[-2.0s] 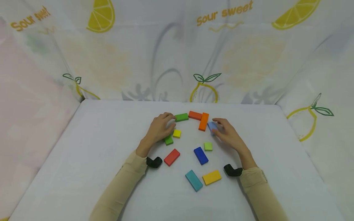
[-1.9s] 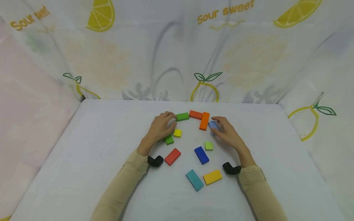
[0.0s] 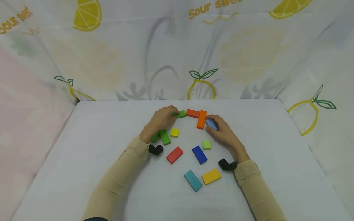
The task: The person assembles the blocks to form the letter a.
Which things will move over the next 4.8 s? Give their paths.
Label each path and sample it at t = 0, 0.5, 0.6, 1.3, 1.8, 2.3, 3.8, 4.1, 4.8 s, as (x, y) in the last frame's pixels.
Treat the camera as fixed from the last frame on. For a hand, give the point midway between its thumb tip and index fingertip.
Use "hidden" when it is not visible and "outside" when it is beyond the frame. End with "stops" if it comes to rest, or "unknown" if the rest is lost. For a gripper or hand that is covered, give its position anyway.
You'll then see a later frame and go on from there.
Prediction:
small yellow square block: (175, 133) (175, 133) (175, 133) (174, 134) (175, 133) (180, 137) (189, 136) (193, 137) (199, 136)
left hand: (175, 116) (165, 123) (164, 124) (173, 137) (174, 135) (177, 139) (184, 140) (187, 140) (192, 141)

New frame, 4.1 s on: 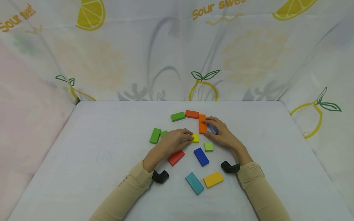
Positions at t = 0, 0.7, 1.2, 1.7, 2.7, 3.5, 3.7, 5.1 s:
small yellow square block: (195, 139) (201, 138) stops
red rectangular block: (176, 158) (176, 158) (176, 158) (176, 158) (176, 158) (176, 156) (179, 153) (183, 135)
left hand: (189, 142) (194, 143) (195, 143) (195, 143) (193, 142) (181, 154) (183, 151) (184, 136)

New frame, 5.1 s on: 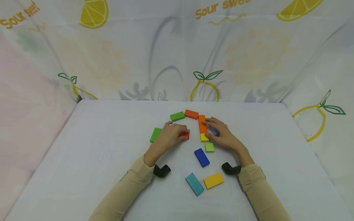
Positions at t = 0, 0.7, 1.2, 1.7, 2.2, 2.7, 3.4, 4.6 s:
red rectangular block: (184, 135) (185, 132) (184, 131) (181, 132) (178, 129) (175, 120) (169, 118) (169, 118)
green rectangular block: (178, 116) (178, 116) (178, 116) (178, 115) (172, 113) (171, 111) stops
left hand: (185, 136) (185, 132) (184, 133) (184, 131) (178, 131) (174, 121) (187, 127) (186, 124)

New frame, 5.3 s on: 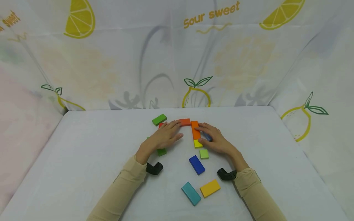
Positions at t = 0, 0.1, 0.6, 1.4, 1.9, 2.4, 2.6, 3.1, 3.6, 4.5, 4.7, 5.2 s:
red rectangular block: (161, 125) (161, 125) (161, 125) (166, 127) (168, 128) (169, 127) (170, 126) (172, 124) stops
left hand: (179, 130) (179, 130) (179, 132) (177, 129) (165, 129) (165, 128) (166, 127) stops

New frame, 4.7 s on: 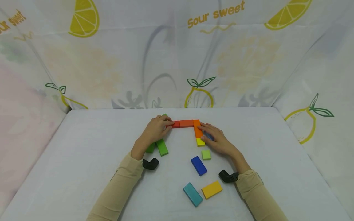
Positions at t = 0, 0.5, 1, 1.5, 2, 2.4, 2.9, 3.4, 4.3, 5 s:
green rectangular block: (165, 115) (165, 115) (165, 115) (163, 120) (163, 119) (162, 119) (162, 119) (170, 121) (182, 135) (186, 140)
left hand: (169, 126) (169, 125) (170, 126) (164, 121) (160, 119) (158, 120) (158, 119) (166, 121) (178, 136) (181, 141)

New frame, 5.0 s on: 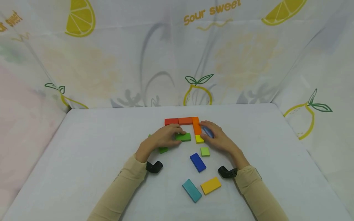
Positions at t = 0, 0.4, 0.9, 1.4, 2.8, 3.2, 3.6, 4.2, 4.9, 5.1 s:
small yellow square block: (200, 139) (203, 140) (211, 145) (217, 151) stops
green rectangular block: (184, 138) (184, 138) (185, 138) (185, 138) (189, 141) stops
small light green square block: (205, 152) (205, 152) (205, 152) (205, 153) (200, 142) stops
left hand: (180, 139) (181, 140) (182, 139) (182, 140) (185, 143) stops
right hand: (197, 130) (199, 131) (205, 134) (202, 138) (199, 134) (199, 134) (199, 133) (202, 141) stops

